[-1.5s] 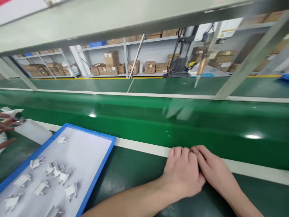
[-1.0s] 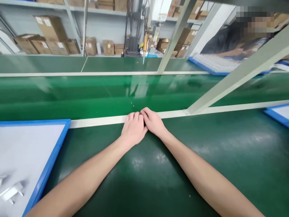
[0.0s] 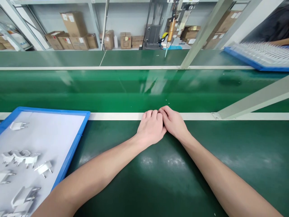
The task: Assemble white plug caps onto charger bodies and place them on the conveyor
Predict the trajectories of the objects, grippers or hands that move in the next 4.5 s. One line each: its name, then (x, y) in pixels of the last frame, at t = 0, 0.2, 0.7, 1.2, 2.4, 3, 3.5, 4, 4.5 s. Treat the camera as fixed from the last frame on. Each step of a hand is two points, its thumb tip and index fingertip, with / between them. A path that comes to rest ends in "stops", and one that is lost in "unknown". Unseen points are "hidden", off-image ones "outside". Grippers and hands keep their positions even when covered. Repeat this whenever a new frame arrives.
white two-pin plug cap: hidden hidden hidden hidden (59, 132) (187, 135) (190, 139) (194, 136) (192, 143)
left hand: (165, 123)/(160, 118) (165, 124)/(160, 117) (162, 119)/(156, 110) (50, 160)/(48, 136) (60, 142)/(62, 134) (184, 144)/(183, 139) (189, 148)/(184, 141) (191, 137)/(187, 134) (191, 138)/(185, 143)
right hand: (161, 110)/(159, 115) (161, 110)/(160, 115) (158, 110)/(158, 112) (155, 112)/(156, 114) (155, 113)/(156, 114) (189, 144)/(188, 131) (186, 142)/(185, 132) (199, 132)/(191, 138) (194, 135)/(186, 137)

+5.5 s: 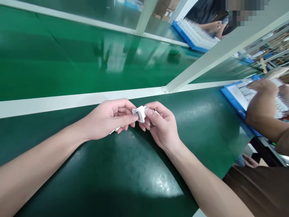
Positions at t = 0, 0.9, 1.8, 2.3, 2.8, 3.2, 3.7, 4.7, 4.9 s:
white two-pin plug cap: (156, 114) (159, 120) (156, 123) (152, 132) (139, 133) (142, 128) (141, 121) hidden hidden
white two-pin plug cap: (140, 113) (142, 115) (150, 107) (155, 116) (136, 129) (138, 126) (137, 119) (162, 128) (156, 126)
white two-pin plug cap: (116, 129) (115, 129) (113, 117) (124, 131) (122, 127) (126, 126) (130, 120) (147, 128) (142, 127)
white charger body: hidden hidden hidden hidden hidden hidden outside (138, 130) (136, 129)
left hand: (140, 118)/(138, 118) (141, 115)/(140, 111) (126, 85)/(130, 99) (125, 91)/(130, 102) (122, 88)/(124, 100) (82, 74)/(79, 77) unknown
right hand: (145, 110)/(144, 112) (141, 123)/(142, 112) (154, 106)/(147, 103) (142, 114)/(141, 113) (124, 132)/(123, 126) (123, 129)/(132, 123) (125, 119)/(137, 123) (146, 128)/(145, 125) (140, 128)/(139, 125)

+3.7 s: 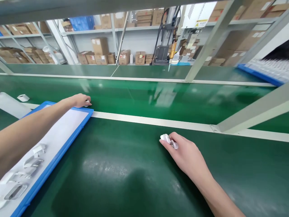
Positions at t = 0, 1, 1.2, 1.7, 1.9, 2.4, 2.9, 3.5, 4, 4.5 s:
white two-pin plug cap: (175, 145) hidden hidden hidden hidden hidden hidden (196, 147) (195, 152) (190, 156)
white two-pin plug cap: (172, 143) (193, 154) (187, 151) (186, 150) (187, 151) (186, 150) (185, 152) (191, 133) (190, 135) (179, 137)
white two-pin plug cap: (165, 139) (176, 145) (173, 144) (171, 143) (170, 144) (170, 143) (169, 144) (140, 101) (146, 102) (146, 102)
white charger body: (100, 112) (170, 147) (169, 148) (169, 149) (169, 150) (170, 151) (170, 152) (138, 103) (200, 110) (200, 110)
white charger body: (23, 98) (23, 98) (23, 98) (23, 98) (23, 98) (23, 98) (23, 98) (23, 98) (23, 98) (91, 100)
right hand: (162, 139)/(172, 147) (178, 149)/(178, 148) (173, 149)/(172, 146) (171, 149)/(172, 147) (171, 149)/(172, 147) (171, 148)/(170, 148) (170, 149)/(169, 148) (188, 128)/(186, 128) (189, 126)/(184, 134) (179, 131)/(175, 133)

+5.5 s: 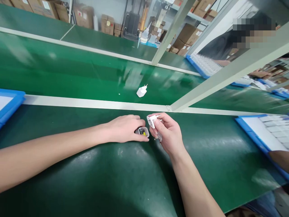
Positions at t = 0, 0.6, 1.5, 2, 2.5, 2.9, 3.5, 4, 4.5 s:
white two-pin plug cap: (159, 137) (158, 133) (154, 128) (154, 129) (153, 129) (159, 123) (152, 124) (153, 127) (134, 124)
white two-pin plug cap: (152, 121) (148, 117) (139, 121) (138, 122) (136, 120) (97, 70) (112, 67) stops
white charger body: (143, 132) (141, 127) (134, 122) (134, 123) (132, 121) (100, 77) (110, 72) stops
left hand: (148, 139)/(141, 134) (143, 139)/(140, 130) (143, 134)/(135, 124) (143, 133)/(135, 124) (144, 132)/(135, 124) (112, 88)/(107, 84) (116, 87)/(112, 78) (25, 51)/(14, 41) (11, 60)/(6, 51)
right hand: (152, 119)/(149, 119) (152, 117)/(151, 121) (142, 124)/(140, 125) (140, 126)/(140, 126) (138, 126)/(140, 125) (157, 111)/(159, 109) (148, 114)/(149, 111) (146, 113)/(147, 111) (132, 122)/(135, 116)

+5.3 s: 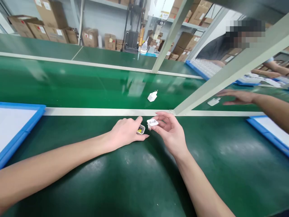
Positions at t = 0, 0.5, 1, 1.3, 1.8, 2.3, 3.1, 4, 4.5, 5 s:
white two-pin plug cap: (153, 123) (152, 122) (153, 121) (153, 120) (155, 123) (148, 126) (146, 132) (145, 130) stops
white charger body: (141, 130) (145, 135) (141, 136) (140, 134) (143, 135) (143, 133) (142, 132) stops
left hand: (147, 136)/(138, 126) (144, 140)/(144, 135) (141, 139)/(139, 134) (146, 140)/(137, 133) (147, 144)/(138, 133) (146, 139)/(140, 131) (147, 139)/(138, 131) (147, 139)/(139, 131) (147, 137)/(138, 131) (146, 137)/(138, 131)
right hand: (152, 125)/(157, 114) (152, 125)/(156, 116) (153, 123)/(155, 116) (153, 122)/(154, 115) (156, 118)/(152, 116) (146, 129)/(145, 124) (150, 134)/(148, 132) (145, 130)/(144, 129) (142, 132)/(143, 132) (142, 131)/(142, 132)

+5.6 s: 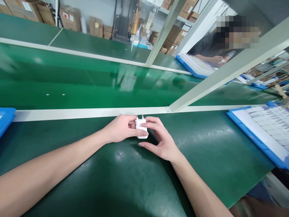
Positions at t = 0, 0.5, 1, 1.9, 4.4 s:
white two-pin plug cap: (141, 120) (143, 121) (142, 118) (115, 85) hidden
white charger body: (142, 128) (142, 130) (142, 127) (112, 88) (112, 88)
left hand: (148, 135)/(139, 130) (149, 135)/(139, 132) (148, 132)/(140, 126) (79, 86)/(67, 73) outside
right hand: (141, 142)/(142, 126) (140, 138)/(142, 127) (150, 131)/(154, 114) (144, 122)/(146, 112) unknown

